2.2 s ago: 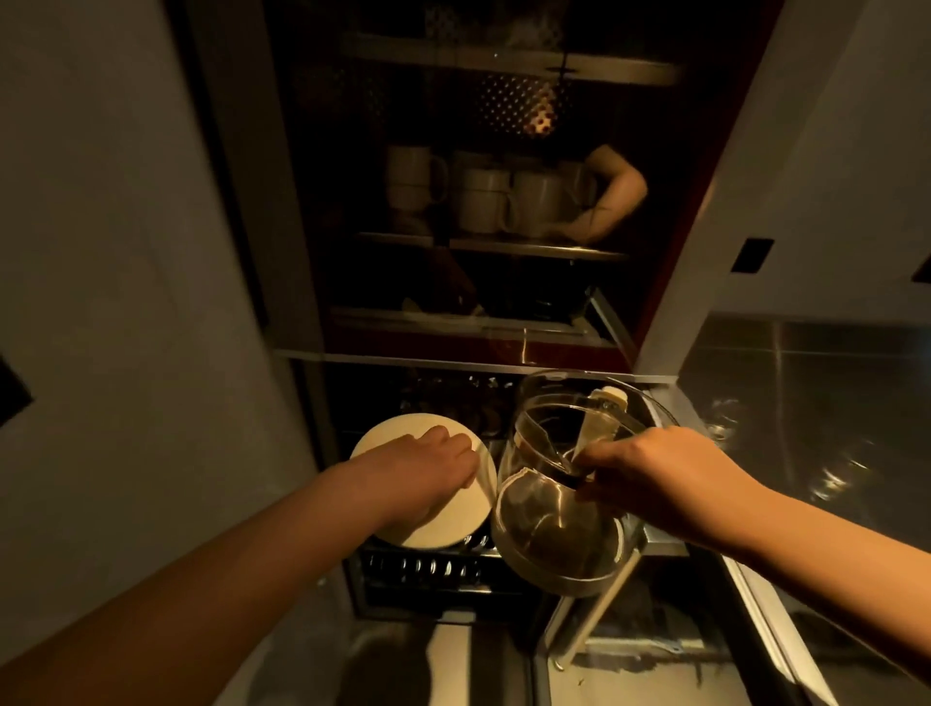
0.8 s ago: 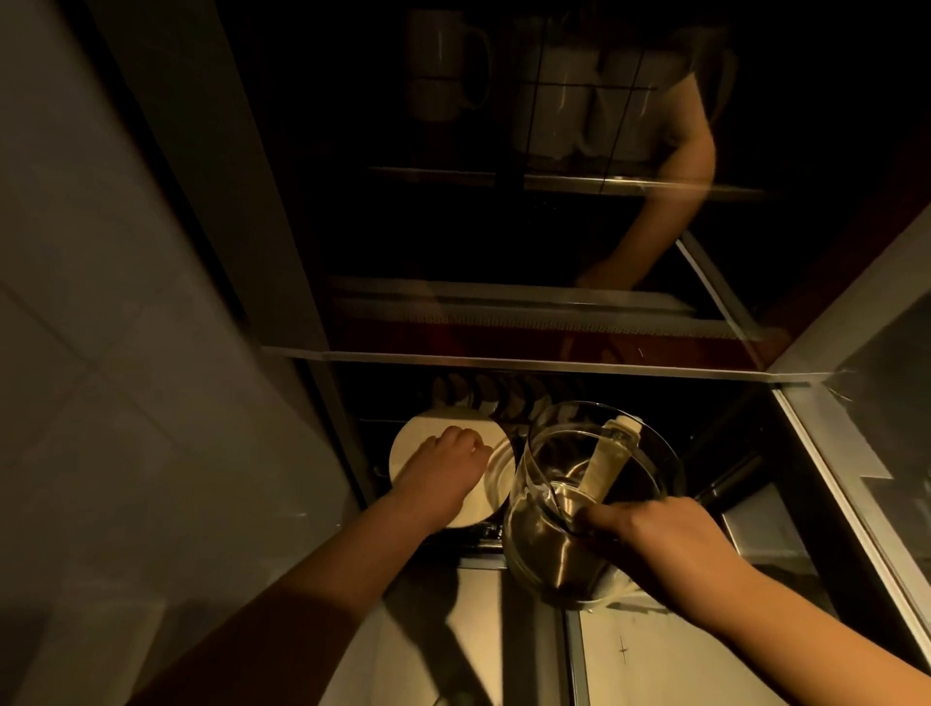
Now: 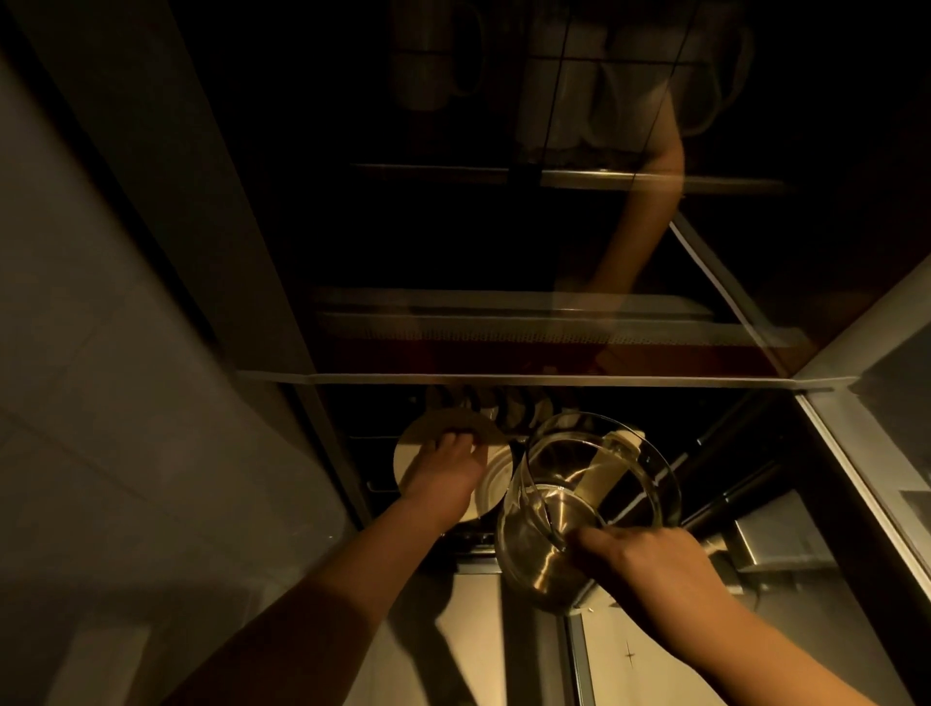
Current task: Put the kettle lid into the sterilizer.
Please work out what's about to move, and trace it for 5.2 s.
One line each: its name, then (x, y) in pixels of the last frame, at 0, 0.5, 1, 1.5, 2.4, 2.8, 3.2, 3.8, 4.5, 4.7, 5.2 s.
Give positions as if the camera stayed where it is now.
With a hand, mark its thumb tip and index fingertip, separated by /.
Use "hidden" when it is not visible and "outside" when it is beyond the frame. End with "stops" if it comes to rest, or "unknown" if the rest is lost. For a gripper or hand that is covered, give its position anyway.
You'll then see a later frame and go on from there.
round cream kettle lid: (454, 464) (456, 458) (460, 448) (457, 438) (449, 424) (449, 426) (447, 418) (448, 413) (449, 404) stops
glass kettle with cream handle: (582, 508) (588, 498) (589, 493) (597, 496) (581, 510) (582, 518) (586, 523) (591, 528) (590, 518) (590, 517) (590, 526)
left hand: (446, 482)/(482, 432) (454, 478)/(482, 437) (494, 455)/(485, 445) (500, 470)/(484, 470) (444, 487)/(478, 433) (458, 517)/(470, 456) (457, 513)/(457, 449) (470, 512)/(464, 447) (467, 504)/(462, 440) (464, 502)/(462, 440) (459, 485)/(463, 437)
right hand: (570, 556)/(549, 528) (580, 539)/(557, 513) (582, 529)/(566, 505) (587, 516)/(563, 487) (574, 533)/(551, 505) (571, 542)/(551, 514) (574, 547)/(555, 521) (576, 551)/(557, 524) (576, 541)/(557, 515) stops

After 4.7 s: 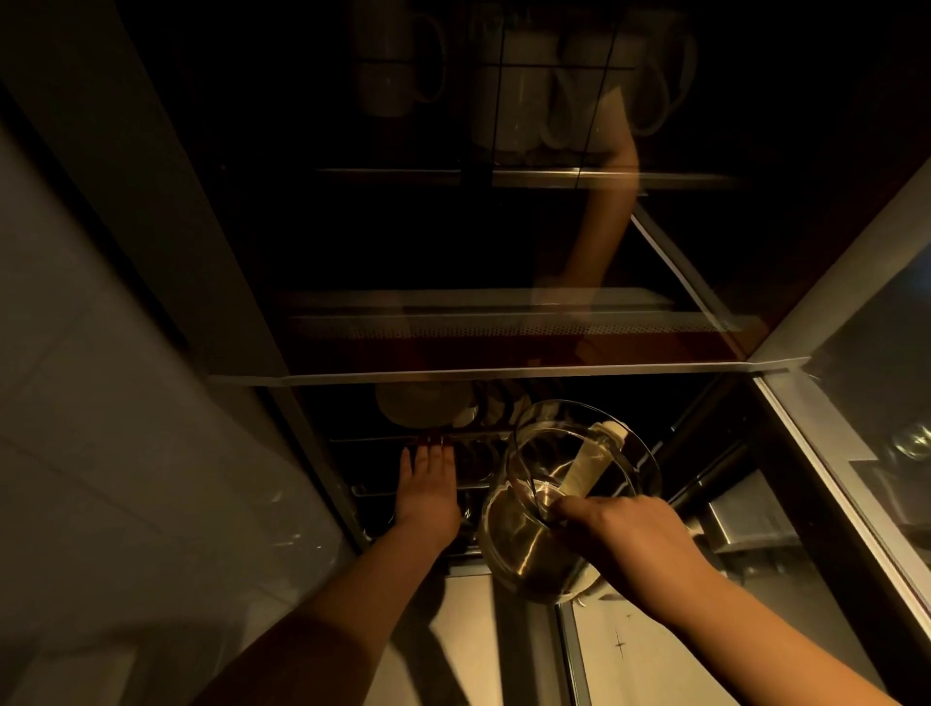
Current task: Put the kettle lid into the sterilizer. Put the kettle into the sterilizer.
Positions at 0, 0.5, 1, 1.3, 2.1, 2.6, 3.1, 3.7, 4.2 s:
glass kettle with cream handle: (564, 501) (564, 508) (568, 511) (584, 518) (566, 604) (566, 620) (557, 658) (579, 652) (582, 606)
left hand: (447, 497)/(443, 436) (441, 481)/(444, 434) (472, 473)/(478, 413) (572, 548)/(569, 502) (627, 552)/(551, 539) (601, 536)/(558, 532) (600, 544)/(531, 546) (625, 543)/(556, 551) (617, 471)/(541, 508)
right hand: (553, 522)/(531, 499) (550, 527)/(530, 502) (555, 529)/(534, 501) (568, 553)/(555, 533) (570, 611)/(578, 577) (584, 608)/(609, 567) (625, 647)/(651, 586) (606, 626)/(601, 544) (683, 588)/(668, 577)

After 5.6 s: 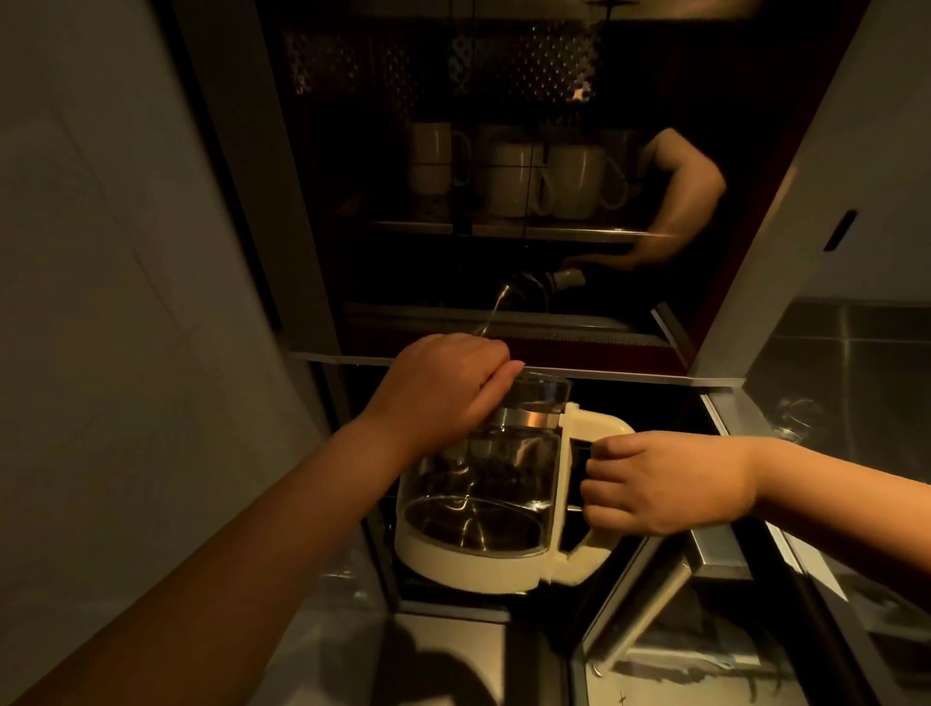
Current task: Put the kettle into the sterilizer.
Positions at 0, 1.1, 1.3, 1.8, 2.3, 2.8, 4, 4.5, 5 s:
glass kettle with cream handle: (487, 480) (486, 457) (483, 467) (499, 485) (520, 515) (547, 503) (531, 487) (533, 467) (543, 463)
left hand: (513, 359)/(496, 381) (546, 542)/(517, 448) (525, 558)/(504, 486) (502, 519)/(501, 461) (513, 503)/(527, 447) (538, 471)/(555, 430) (561, 468)/(593, 441) (573, 469)/(608, 446) (587, 470)/(621, 447)
right hand: (615, 508)/(596, 508) (562, 524)/(537, 488) (562, 531)/(535, 491) (568, 520)/(544, 474) (573, 511)/(536, 473) (553, 517)/(525, 479) (553, 509)/(550, 459) (567, 496)/(569, 455) (576, 489)/(584, 453)

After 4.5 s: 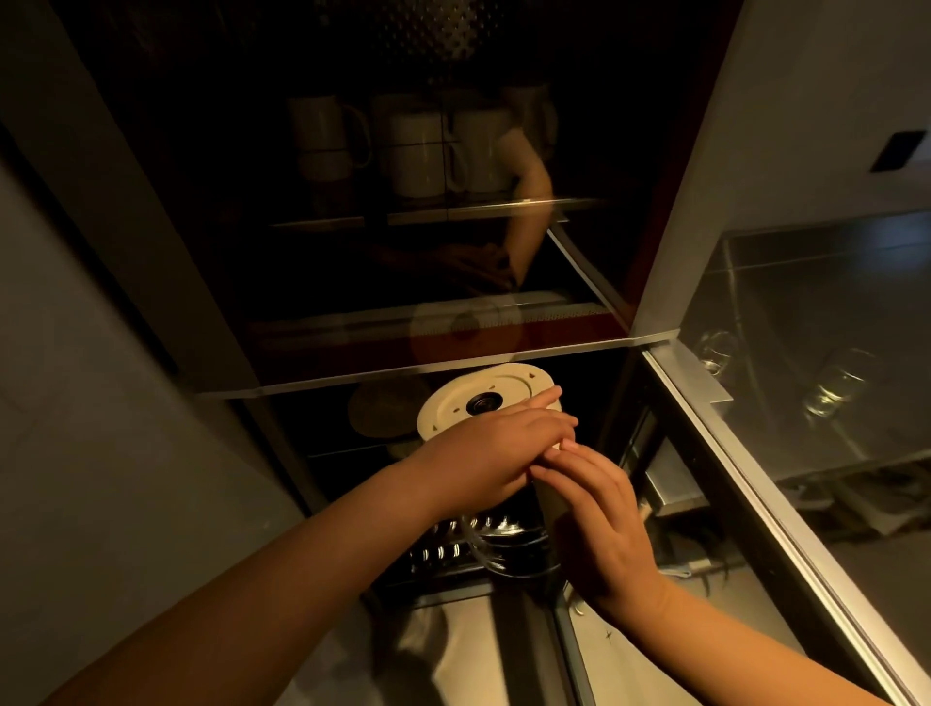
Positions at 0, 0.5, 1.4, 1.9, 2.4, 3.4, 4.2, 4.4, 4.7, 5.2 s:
glass kettle with cream handle: (503, 469) (511, 461) (526, 427) (524, 412) (520, 409) (487, 412) (487, 415) (489, 412) stops
left hand: (543, 460)/(572, 429) (556, 456)/(584, 426) (553, 437)/(586, 411) (551, 423)/(580, 398) (540, 412)/(569, 386) (497, 464)/(516, 402) (492, 461)/(510, 391) (487, 457)/(505, 390) (489, 457)/(508, 389) (489, 481)/(507, 409)
right hand: (544, 492)/(538, 450) (548, 478)/(550, 441) (547, 456)/(548, 433) (546, 441)/(548, 418) (541, 439)/(552, 406) (502, 449)/(524, 398) (493, 434)/(522, 381) (492, 427)/(521, 384) (490, 440)/(518, 390) (505, 476)/(515, 411)

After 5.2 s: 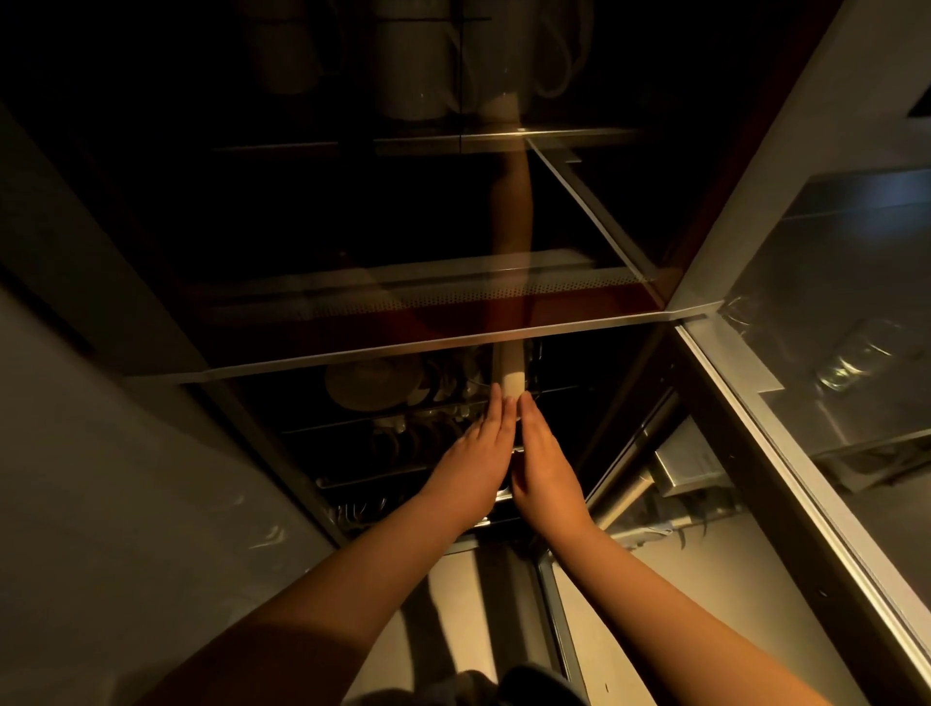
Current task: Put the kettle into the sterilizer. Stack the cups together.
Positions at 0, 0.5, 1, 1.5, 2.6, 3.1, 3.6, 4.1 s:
glass kettle with cream handle: (493, 387) (491, 383) (487, 376) (493, 371) (517, 364) hidden hidden hidden
left hand: (491, 468)/(514, 388) (496, 452)/(514, 384) (495, 445)/(514, 382) (502, 440)/(529, 385) (644, 408)/(663, 334) (802, 394)/(808, 339) (800, 341)/(795, 295) (765, 337)/(773, 296)
right hand: (509, 461)/(523, 391) (505, 448)/(522, 383) (508, 437)/(516, 384) (525, 430)/(517, 392) (659, 436)/(664, 343) (810, 413)/(845, 335) (888, 365)/(926, 310) (863, 366)/(885, 327)

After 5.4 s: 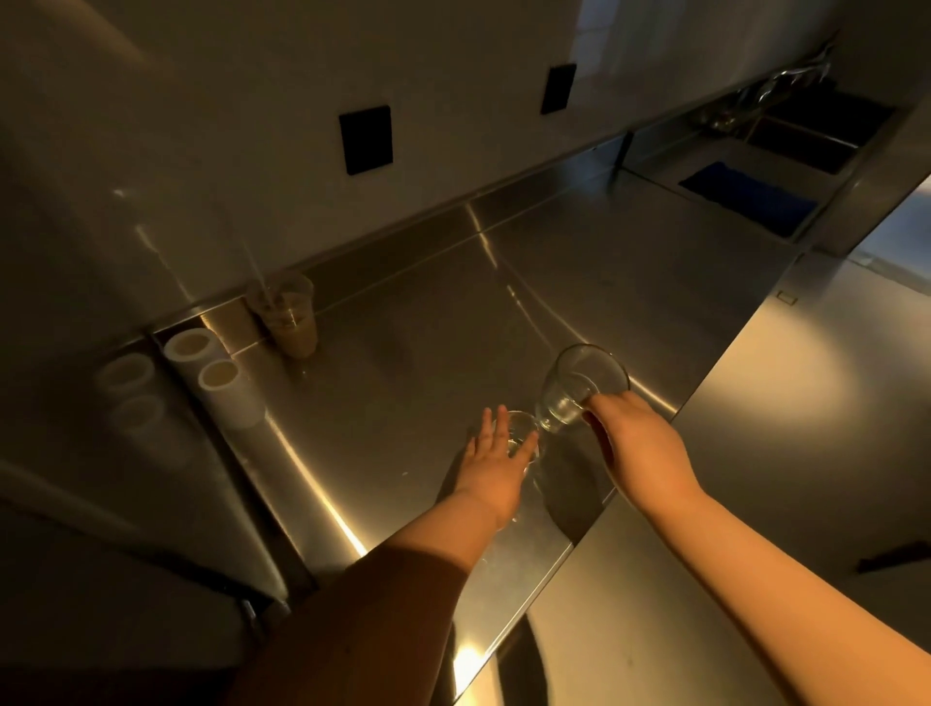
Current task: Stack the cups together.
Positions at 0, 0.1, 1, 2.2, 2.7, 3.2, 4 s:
tall clear drinking glass: (579, 389) (567, 388) (528, 421) (527, 424) (528, 422) (547, 411) (549, 368)
short clear glass cup: (516, 438) (514, 441) (516, 458) (514, 448) (516, 447) (528, 435) (522, 416)
left hand: (500, 481)/(532, 422) (495, 487)/(520, 420) (482, 480)/(475, 419) (483, 486)/(473, 419) (489, 480)/(476, 420) (514, 442)/(513, 418) (497, 387)/(546, 388)
right hand: (599, 431)/(582, 418) (584, 431)/(570, 418) (536, 456)/(527, 451) (481, 451)/(556, 406) (482, 451)/(526, 415) (502, 448)/(544, 404) (498, 422)/(543, 358)

